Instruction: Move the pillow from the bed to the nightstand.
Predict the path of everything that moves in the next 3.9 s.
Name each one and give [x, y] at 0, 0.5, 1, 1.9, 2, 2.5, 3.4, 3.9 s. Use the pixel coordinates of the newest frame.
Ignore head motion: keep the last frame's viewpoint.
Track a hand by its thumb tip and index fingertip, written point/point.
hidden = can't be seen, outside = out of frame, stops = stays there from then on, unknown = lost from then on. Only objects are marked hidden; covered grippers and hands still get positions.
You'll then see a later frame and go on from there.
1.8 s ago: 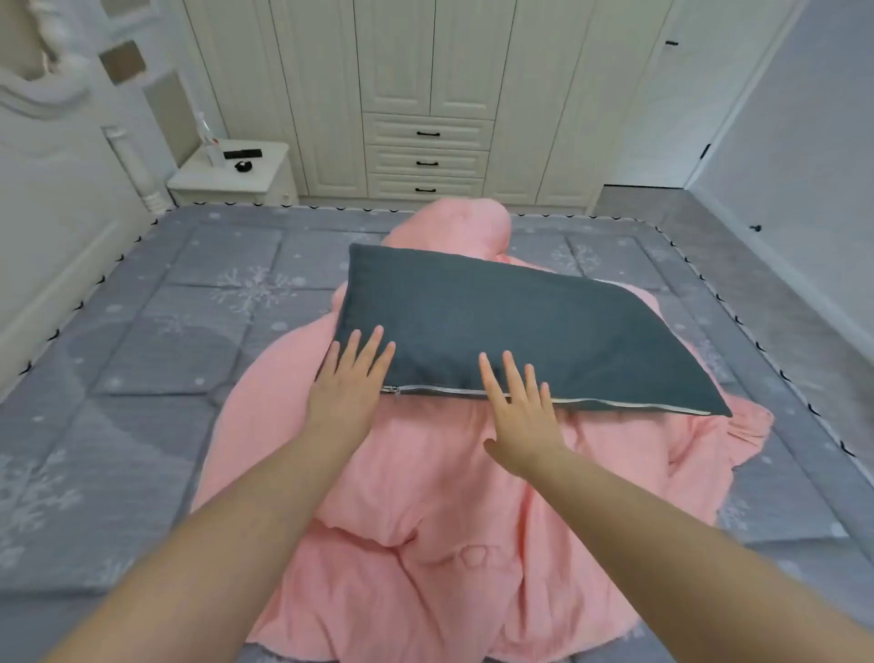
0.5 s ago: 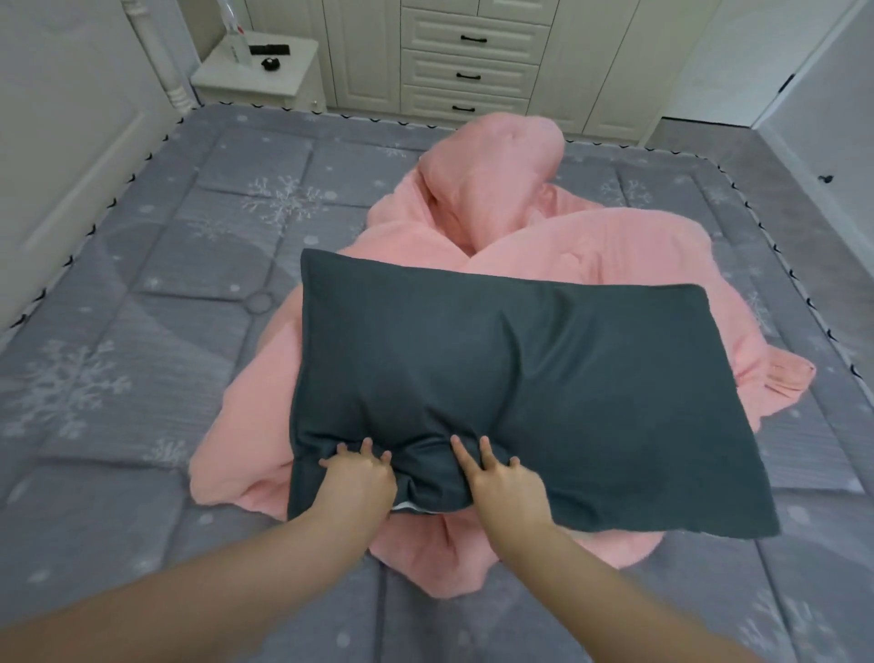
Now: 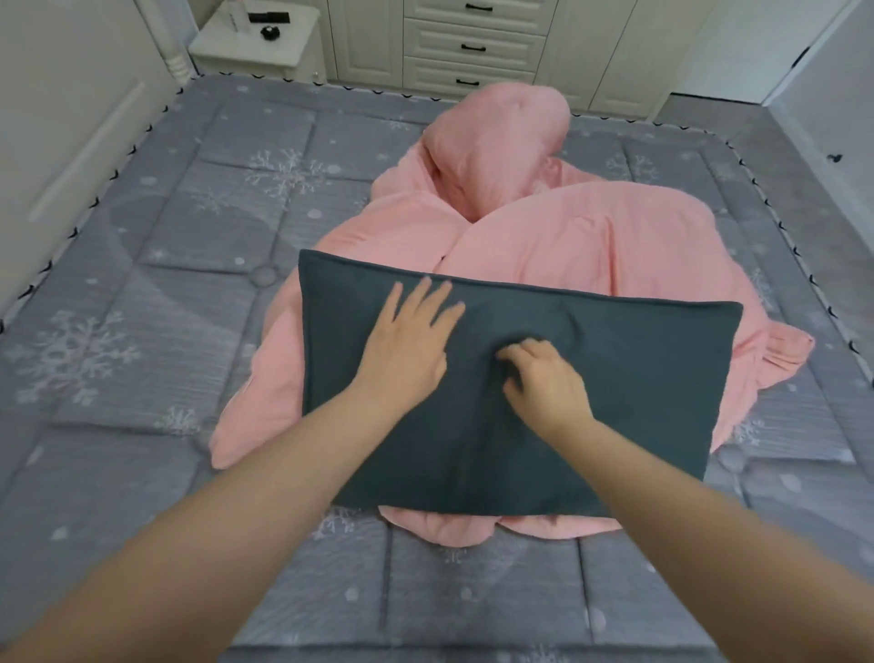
dark green pillow: [508, 403] [499, 439] [523, 579] hidden hidden hidden hidden outside
left hand: [440, 360]/[458, 304] [431, 393]/[416, 351] [428, 580]/[396, 548] unknown
right hand: [514, 381]/[500, 353] [543, 399]/[536, 341] [558, 521]/[558, 509] unknown

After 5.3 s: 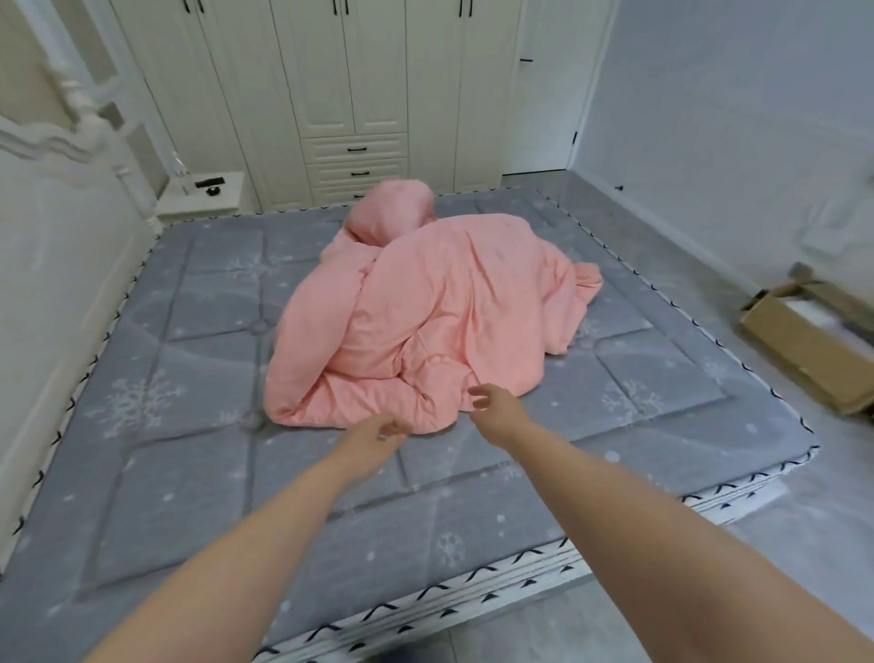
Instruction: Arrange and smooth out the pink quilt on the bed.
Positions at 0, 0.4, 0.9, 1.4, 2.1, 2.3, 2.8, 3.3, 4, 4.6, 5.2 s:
pink quilt: [423, 308] [423, 308] [423, 308] [423, 308] [432, 297] [436, 295] [452, 289] [445, 273] [452, 279] [443, 303] [433, 335]
left hand: [401, 440]/[410, 433] [427, 360]/[436, 355] [478, 324]/[484, 320] [509, 351]/[507, 344] [503, 312]/[488, 321] [501, 302]/[497, 310] [496, 270]/[479, 291] [506, 242]/[477, 212] [442, 263]/[434, 268] [346, 351]/[378, 408] [172, 373]/[218, 372]
right hand: [474, 415]/[470, 396] [501, 354]/[498, 335] [530, 336]/[531, 324] [542, 354]/[549, 349] [500, 329]/[500, 326] [530, 320]/[525, 316] [508, 296]/[504, 311] [490, 204]/[486, 210] [489, 277]/[475, 269] [414, 340]/[403, 331] [264, 433]/[241, 406]

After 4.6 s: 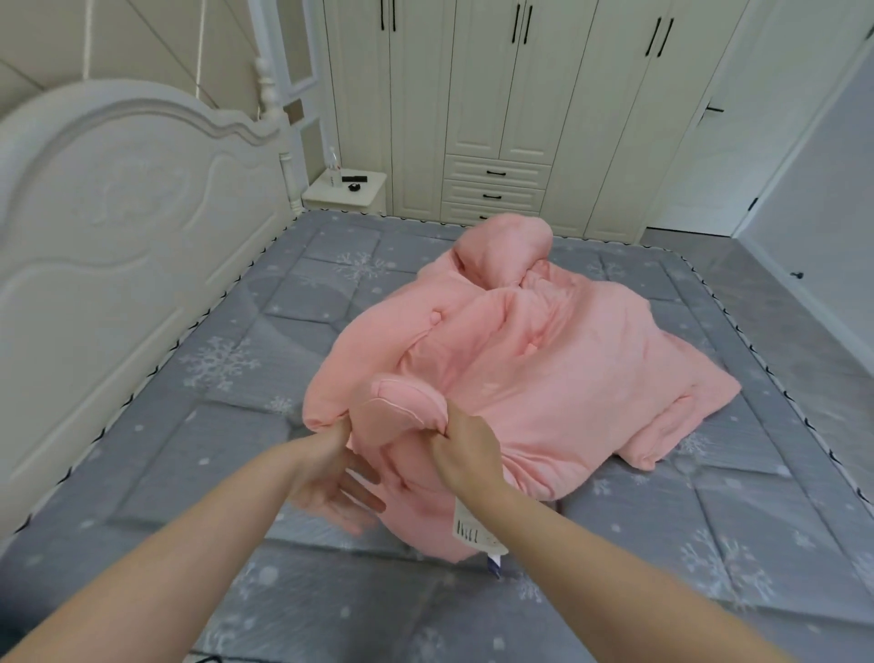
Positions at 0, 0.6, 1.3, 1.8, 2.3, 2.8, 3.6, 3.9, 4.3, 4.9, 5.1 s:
pink quilt: [512, 369] [488, 404] [494, 399] [453, 392] [378, 389] [294, 384] [281, 453] [272, 467] [280, 472] [398, 419] [398, 419]
left hand: [361, 412]/[376, 486] [169, 392]/[208, 406] [240, 398]/[244, 394] [187, 437]/[197, 425] [1, 469]/[14, 460] outside outside outside [37, 572]/[43, 532] [102, 490]/[116, 494] [145, 474]/[162, 474]
right hand: [436, 429]/[432, 409] [231, 484]/[228, 441] [287, 494]/[282, 391] [192, 365]/[248, 344] [159, 396]/[147, 393] outside [163, 580]/[161, 515] [132, 593]/[161, 574] [121, 617]/[156, 577] [196, 514]/[221, 493] [247, 491]/[274, 468]

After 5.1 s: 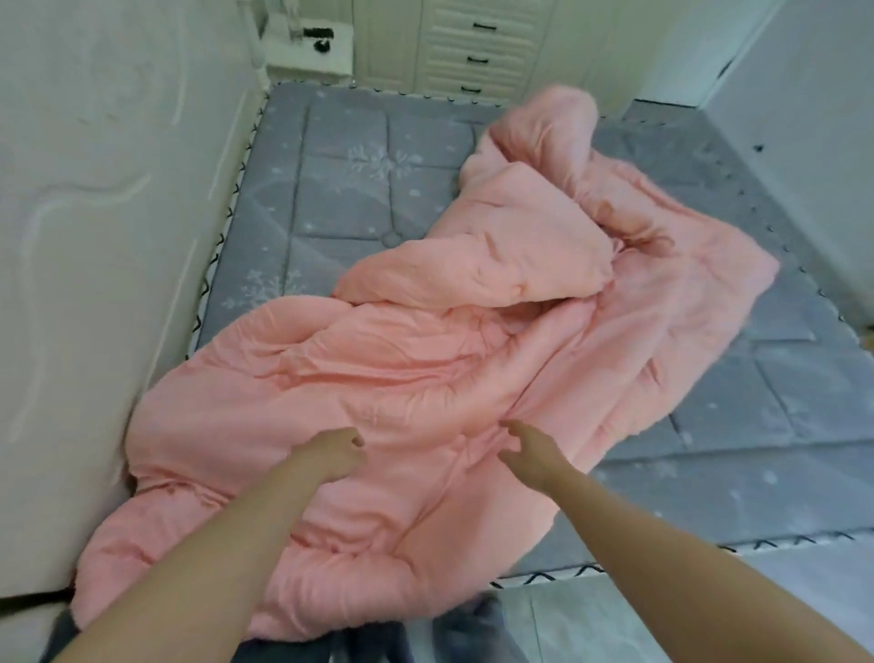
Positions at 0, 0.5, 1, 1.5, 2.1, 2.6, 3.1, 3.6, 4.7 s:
pink quilt: [451, 362] [451, 362] [451, 362] [451, 362] [451, 362] [451, 362] [482, 363] [499, 371] [567, 389]
left hand: [365, 455]/[361, 448] [603, 460]/[599, 443] [749, 492]/[744, 474] [689, 427]/[671, 410] [700, 428]/[675, 417] [635, 427]/[622, 436] [631, 443]/[619, 451] [696, 476]/[670, 487] [854, 471]/[783, 459]
right hand: [502, 452]/[502, 422] [732, 481]/[722, 455] [846, 502]/[837, 482] [798, 440]/[781, 436] [757, 425]/[738, 417] [657, 409]/[651, 419] [697, 431]/[687, 418] [743, 441]/[743, 448] [856, 510]/[840, 505]

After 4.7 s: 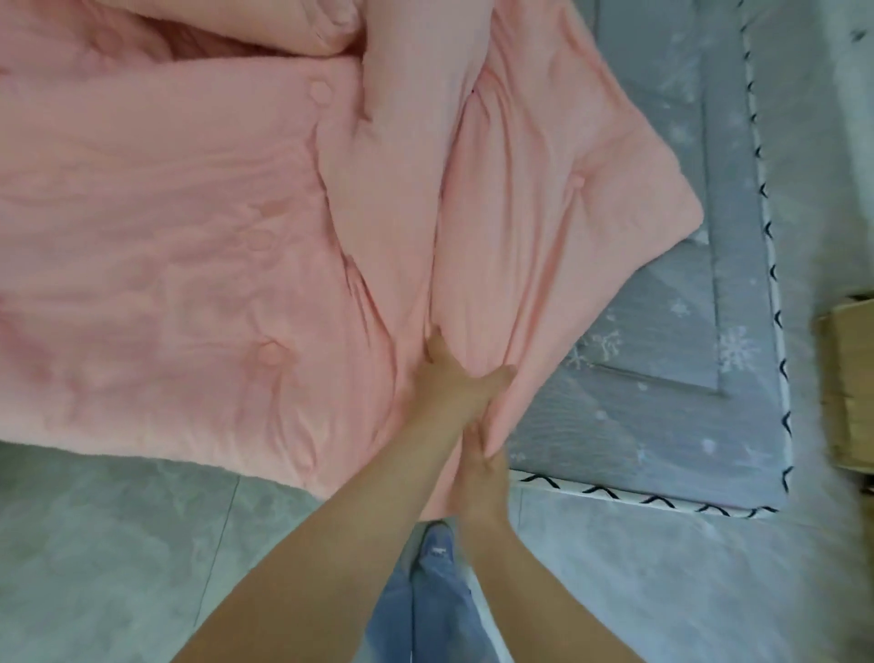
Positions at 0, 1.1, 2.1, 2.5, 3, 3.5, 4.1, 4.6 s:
pink quilt: [314, 219] [339, 239] [295, 211] [322, 224] [357, 244] [392, 238] [533, 291] [521, 282]
left hand: [506, 365]/[440, 332] [463, 400]/[455, 388] [529, 430]/[483, 405] [558, 442]/[572, 453] [590, 469]/[606, 469] [679, 453]/[664, 444] [807, 503]/[772, 486] outside/[860, 523]
right hand: [470, 419]/[464, 410] [560, 372]/[529, 380] [478, 501]/[508, 515] [635, 433]/[617, 451] [654, 335]/[649, 333] [721, 343]/[723, 340] outside outside

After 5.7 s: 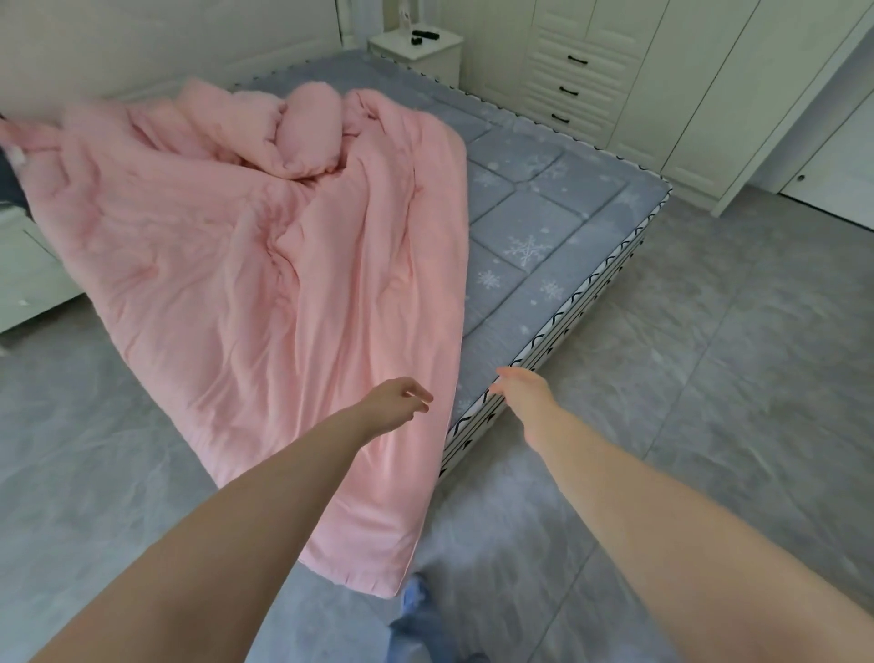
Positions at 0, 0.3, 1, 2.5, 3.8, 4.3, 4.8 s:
pink quilt: [280, 273] [280, 273] [280, 273] [324, 277] [395, 266] [406, 257] [422, 234]
left hand: [418, 402]/[432, 400] [447, 336]/[458, 338] [514, 276]/[514, 278] [450, 319]/[444, 308] [589, 238]/[572, 250] [631, 212]/[589, 184] [630, 193]/[614, 199]
right hand: [493, 386]/[492, 369] [537, 330]/[534, 315] [585, 244]/[569, 233] [482, 287]/[479, 289] [565, 194]/[556, 196] [579, 184]/[575, 213] [588, 147]/[577, 162]

